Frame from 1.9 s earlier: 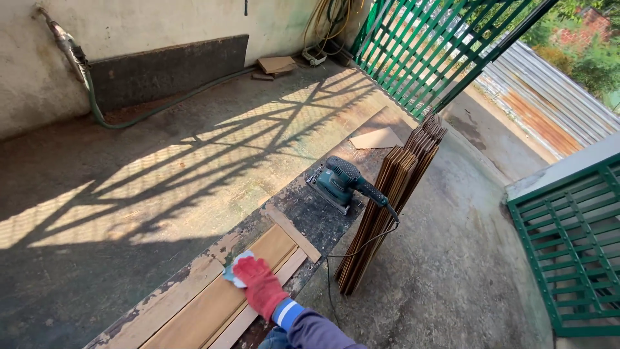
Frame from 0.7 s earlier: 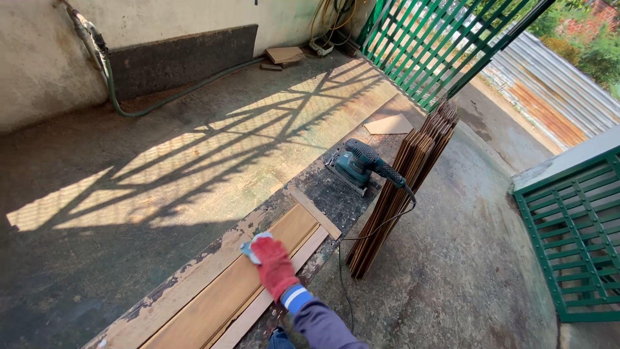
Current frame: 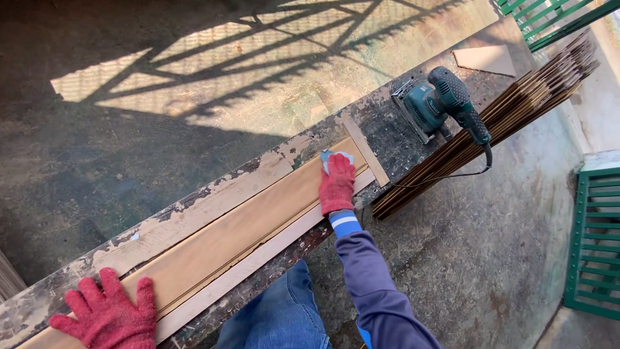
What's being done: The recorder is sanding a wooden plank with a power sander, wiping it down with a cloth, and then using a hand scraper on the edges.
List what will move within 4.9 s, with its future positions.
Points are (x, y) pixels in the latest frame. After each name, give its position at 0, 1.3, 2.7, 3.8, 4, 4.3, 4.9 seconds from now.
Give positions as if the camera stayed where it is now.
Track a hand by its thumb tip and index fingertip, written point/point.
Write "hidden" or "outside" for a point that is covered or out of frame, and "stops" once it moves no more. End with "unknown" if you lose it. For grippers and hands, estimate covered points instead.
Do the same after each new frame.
small folded blue-white sandpaper: (335, 161) (297, 199) (332, 180) (306, 198) (356, 158) (291, 208) (263, 220)
left hand: (147, 281)/(105, 278) (260, 224)/(200, 238) (266, 224)/(208, 226) (264, 231)/(206, 233) (261, 230)/(204, 231) (256, 234)/(201, 234) (217, 293)/(167, 279)
right hand: (324, 170)/(332, 155) (308, 215)/(292, 198) (342, 186)/(325, 179) (317, 212)/(301, 194) (364, 169)/(350, 153) (300, 224)/(285, 205) (271, 232)/(263, 211)

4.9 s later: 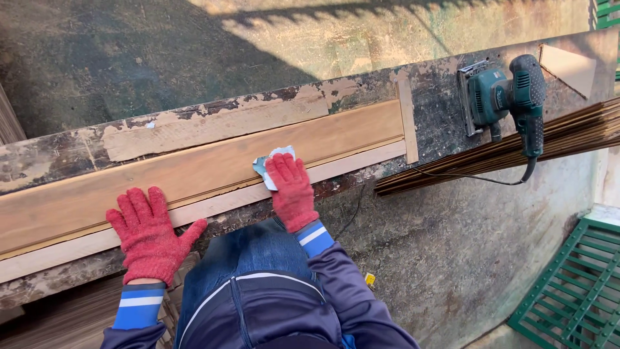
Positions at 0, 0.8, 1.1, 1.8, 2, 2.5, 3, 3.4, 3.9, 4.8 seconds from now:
small folded blue-white sandpaper: (272, 167) (368, 154) (286, 180) (375, 147) (287, 176) (320, 160) (331, 143) (387, 131) (349, 131) (320, 172)
left hand: (202, 224)/(154, 193) (194, 236)/(154, 200) (192, 236)/(153, 201) (190, 236)/(148, 204) (190, 235)/(150, 202) (193, 230)/(152, 199) (193, 236)/(154, 202) (190, 238)/(149, 203) (189, 238)/(150, 206) (193, 234)/(154, 202)
right hand: (276, 182)/(275, 158) (357, 165)/(367, 150) (302, 201)/(281, 176) (365, 158)/(372, 141) (281, 195)/(282, 168) (310, 175)/(319, 152) (324, 153)/(330, 135) (380, 141)/(384, 125) (347, 141)/(349, 122) (332, 188)/(316, 164)

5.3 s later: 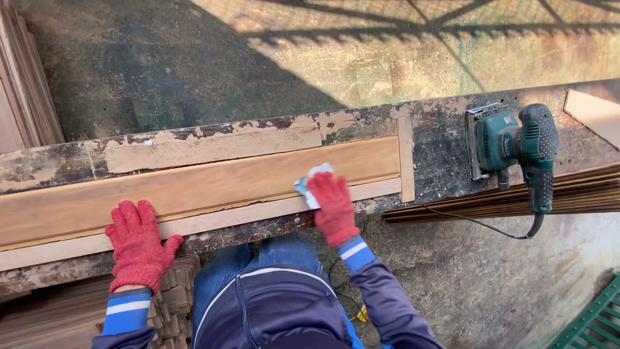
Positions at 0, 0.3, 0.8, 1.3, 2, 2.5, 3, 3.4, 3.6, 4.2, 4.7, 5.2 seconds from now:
small folded blue-white sandpaper: (312, 184) (335, 180) (365, 173) (335, 179) (356, 170) (168, 191) (306, 180) (99, 201) outside (45, 192) outside (68, 192)
left hand: (178, 239)/(142, 204) (177, 241)/(143, 206) (177, 239)/(140, 204) (174, 239)/(139, 204) (175, 236)/(131, 209) (152, 260)/(112, 254) (121, 277)/(87, 277) outside outside outside outside outside
right hand: (321, 195)/(309, 176) (328, 190)/(330, 173) (353, 183)/(366, 166) (331, 196)/(331, 170) (352, 185)/(350, 165) (182, 210)/(159, 192) (318, 197)/(296, 179) (114, 215)/(85, 201) outside (53, 209)/(40, 192) outside (86, 211)/(53, 188)

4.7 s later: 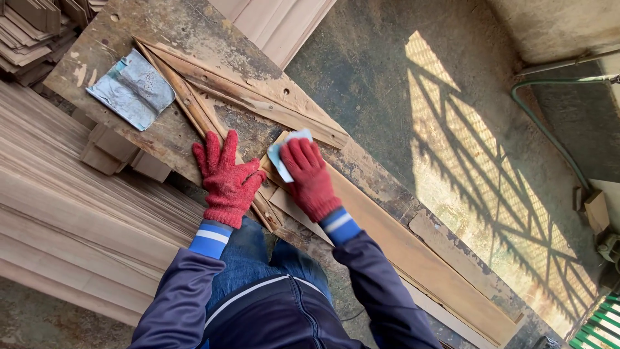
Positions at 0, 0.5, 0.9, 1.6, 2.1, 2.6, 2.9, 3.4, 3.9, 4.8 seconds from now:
small folded blue-white sandpaper: (288, 152) (389, 238) (294, 150) (288, 143) (325, 183) (381, 228) (370, 238) (331, 210) (323, 196) (311, 176)
left hand: (266, 173)/(259, 160) (264, 173)/(258, 165) (266, 175)/(259, 161) (264, 175)/(258, 162) (264, 175)/(256, 162) (261, 173)/(255, 164) (260, 174)/(256, 166) (265, 172)/(263, 160) (263, 174)/(261, 165) (274, 172)/(267, 149)
right hand: (280, 165)/(280, 146) (383, 256)/(387, 230) (284, 170)/(286, 142) (280, 164)/(283, 137) (314, 203)/(318, 177) (374, 246)/(378, 221) (361, 255)/(365, 228) (329, 223)/(325, 205) (314, 220)/(322, 190) (299, 191)/(307, 169)

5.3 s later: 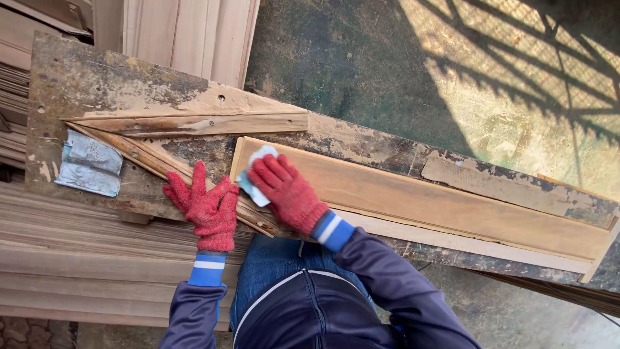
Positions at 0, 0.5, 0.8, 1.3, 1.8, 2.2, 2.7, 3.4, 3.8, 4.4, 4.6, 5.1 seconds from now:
small folded blue-white sandpaper: (256, 174) (427, 207) (326, 185) (363, 196) (377, 202) (405, 210) (386, 210) (439, 218) (318, 162) (313, 166) (400, 184) (363, 198)
left hand: (236, 186)/(231, 181) (227, 187)/(221, 183) (224, 186)/(217, 181) (222, 187)/(215, 182) (225, 188)/(217, 183) (224, 188)/(214, 181) stops
right hand: (267, 190)/(248, 171) (424, 222)/(426, 198) (319, 206)/(325, 177) (353, 213)/(361, 186) (367, 220)/(373, 192) (400, 229)/(403, 203) (383, 228)/(383, 204) (427, 227)/(436, 210) (322, 182)/(316, 155) (301, 188)/(309, 157) (393, 199)/(398, 176) (358, 216)/(361, 190)

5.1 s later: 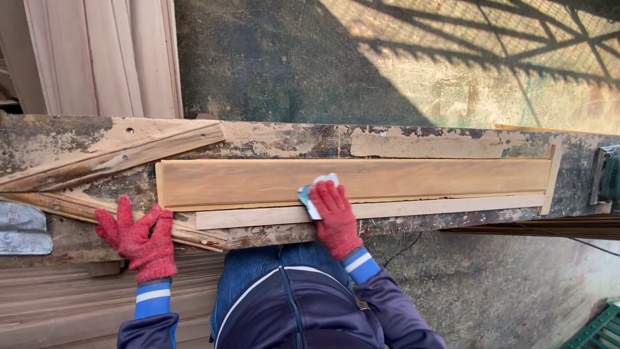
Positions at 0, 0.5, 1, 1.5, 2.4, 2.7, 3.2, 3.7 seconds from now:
small folded blue-white sandpaper: (316, 194) (252, 197) (490, 191) (353, 185) (425, 194) (401, 191) (444, 190) (397, 188)
left hand: (170, 213)/(160, 210) (174, 220)/(158, 214) (338, 207)/(294, 193) (358, 219)/(301, 192) (360, 221)/(301, 194) stops
right hand: (316, 212)/(310, 186) (261, 219)/(246, 194) (480, 204)/(483, 186) (361, 198)/(349, 184) (434, 205)/(420, 194) (403, 201)/(394, 189) (452, 204)/(441, 190) (406, 199)/(394, 188)

